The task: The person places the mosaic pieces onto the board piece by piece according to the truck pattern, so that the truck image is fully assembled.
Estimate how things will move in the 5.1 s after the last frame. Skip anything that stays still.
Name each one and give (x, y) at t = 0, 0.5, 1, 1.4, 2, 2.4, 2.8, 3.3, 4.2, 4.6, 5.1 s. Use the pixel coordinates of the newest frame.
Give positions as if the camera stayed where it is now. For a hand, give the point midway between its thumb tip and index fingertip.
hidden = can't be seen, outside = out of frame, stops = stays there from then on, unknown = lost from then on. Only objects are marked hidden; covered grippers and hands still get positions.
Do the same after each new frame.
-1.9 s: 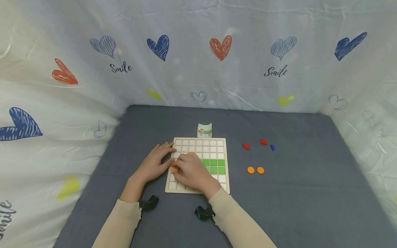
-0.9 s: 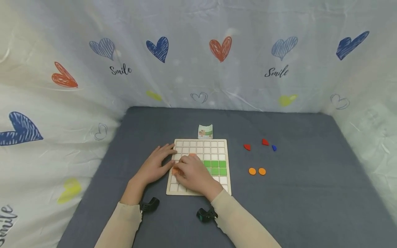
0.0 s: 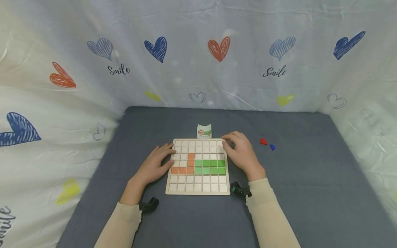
red quarter-circle tile: (264, 142) (263, 142) (263, 141) (262, 141) (259, 142) (260, 143) (260, 143) (261, 143) (258, 144) (258, 144) (252, 140)
right hand: (221, 141) (251, 136) (262, 139) (261, 142) (257, 142) (257, 142) (258, 143) (258, 142) (257, 145) (257, 144) (250, 141)

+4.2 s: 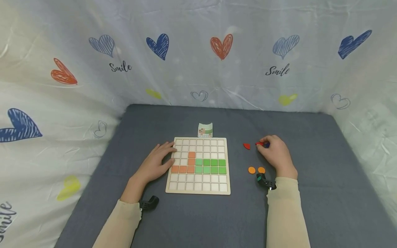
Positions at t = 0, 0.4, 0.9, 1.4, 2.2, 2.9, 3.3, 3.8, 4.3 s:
red quarter-circle tile: (260, 143) (260, 143) (253, 140) (232, 142) (198, 150) (184, 155) stops
right hand: (258, 145) (259, 144) (251, 140) (228, 143) (195, 152) (181, 155) stops

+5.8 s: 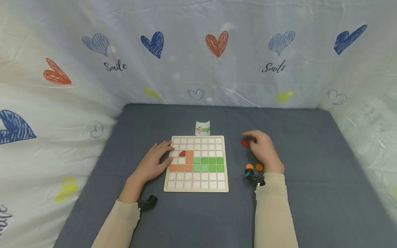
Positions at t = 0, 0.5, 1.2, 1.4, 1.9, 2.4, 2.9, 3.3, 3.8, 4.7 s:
red quarter-circle tile: (244, 143) (242, 142) (239, 140) (240, 140) (240, 140) (238, 140) (235, 138) (224, 135) (196, 143) (180, 158)
right hand: (246, 138) (240, 140) (240, 140) (240, 140) (240, 139) (238, 141) (234, 138) (223, 136) (196, 144) (178, 158)

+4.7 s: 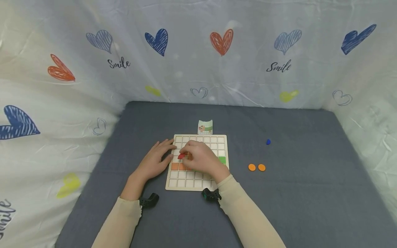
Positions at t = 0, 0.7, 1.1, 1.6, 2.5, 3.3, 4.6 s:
right hand: (181, 157) (174, 159) (175, 159) (184, 153) (221, 134) (260, 132) (261, 140)

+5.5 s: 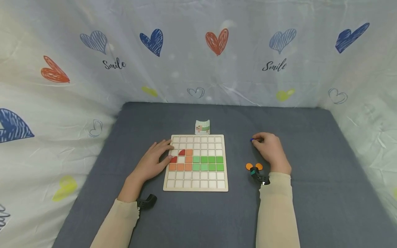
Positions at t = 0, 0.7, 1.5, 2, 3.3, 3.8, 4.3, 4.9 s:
small blue semicircle tile: (252, 140) (233, 136) (204, 139) (187, 150) hidden (180, 161) stops
right hand: (251, 140) (231, 137) (203, 141) (185, 153) (177, 159) (179, 160) (180, 154) (201, 155)

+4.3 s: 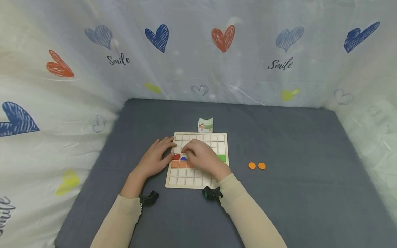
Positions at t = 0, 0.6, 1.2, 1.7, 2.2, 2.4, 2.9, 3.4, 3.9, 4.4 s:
orange round tile: (252, 165) (252, 165) (252, 165) (252, 165) (252, 166) (252, 166) (252, 164) (251, 162) (243, 166) (233, 167)
right hand: (183, 152) (204, 152) (241, 160) (250, 167) (250, 167) (250, 167) (250, 166) (249, 164) (241, 167) (230, 169)

